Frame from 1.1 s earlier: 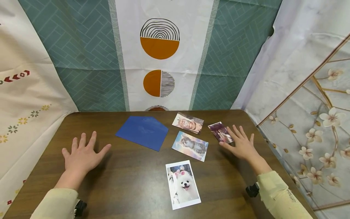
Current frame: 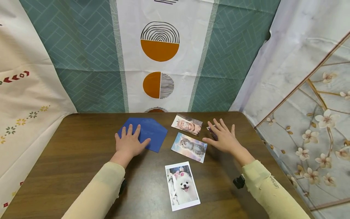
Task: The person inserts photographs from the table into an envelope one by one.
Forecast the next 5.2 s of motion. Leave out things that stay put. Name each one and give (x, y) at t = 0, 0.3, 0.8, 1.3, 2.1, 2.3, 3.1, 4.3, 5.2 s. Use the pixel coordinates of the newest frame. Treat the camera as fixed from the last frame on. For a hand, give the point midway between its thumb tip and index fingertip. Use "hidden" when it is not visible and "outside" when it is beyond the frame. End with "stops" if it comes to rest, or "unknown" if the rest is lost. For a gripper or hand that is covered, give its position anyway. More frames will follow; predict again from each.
blue envelope: (144, 134) (144, 134) (143, 132) (143, 135) (142, 141) (142, 142) (142, 143) (140, 144) (139, 144)
left hand: (142, 132) (147, 134) (149, 138) (148, 140) (143, 150) (142, 151) (143, 151) (136, 157) (132, 146)

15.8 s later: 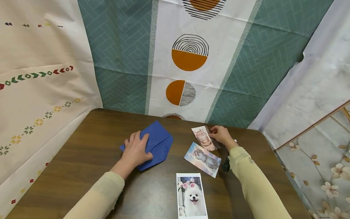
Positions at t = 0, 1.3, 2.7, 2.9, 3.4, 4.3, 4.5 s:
blue envelope: (151, 145) (153, 142) (154, 142) (154, 142) (154, 141) (155, 138) (155, 138)
orange cat photo: (206, 139) (200, 135) (203, 132) (200, 131) (196, 127) (183, 141) (183, 143)
left hand: (147, 144) (150, 142) (152, 141) (152, 142) (152, 140) (153, 137) (153, 137)
right hand: (209, 133) (207, 134) (209, 130) (207, 129) (203, 127) (191, 142) (191, 143)

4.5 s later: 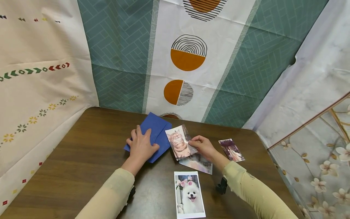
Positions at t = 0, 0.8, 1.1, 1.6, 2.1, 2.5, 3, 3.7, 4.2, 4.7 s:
orange cat photo: (181, 142) (174, 139) (174, 139) (172, 138) (169, 137) (167, 137) stops
right hand: (189, 143) (181, 140) (181, 140) (179, 139) (175, 137) (174, 139) (171, 140) (170, 138) (170, 135) (169, 134)

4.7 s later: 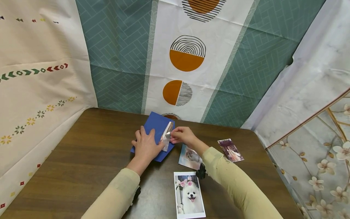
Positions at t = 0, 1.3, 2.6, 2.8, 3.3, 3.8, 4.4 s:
right hand: (169, 135) (165, 134) (177, 131) (182, 131) (186, 134) (183, 140) (182, 143)

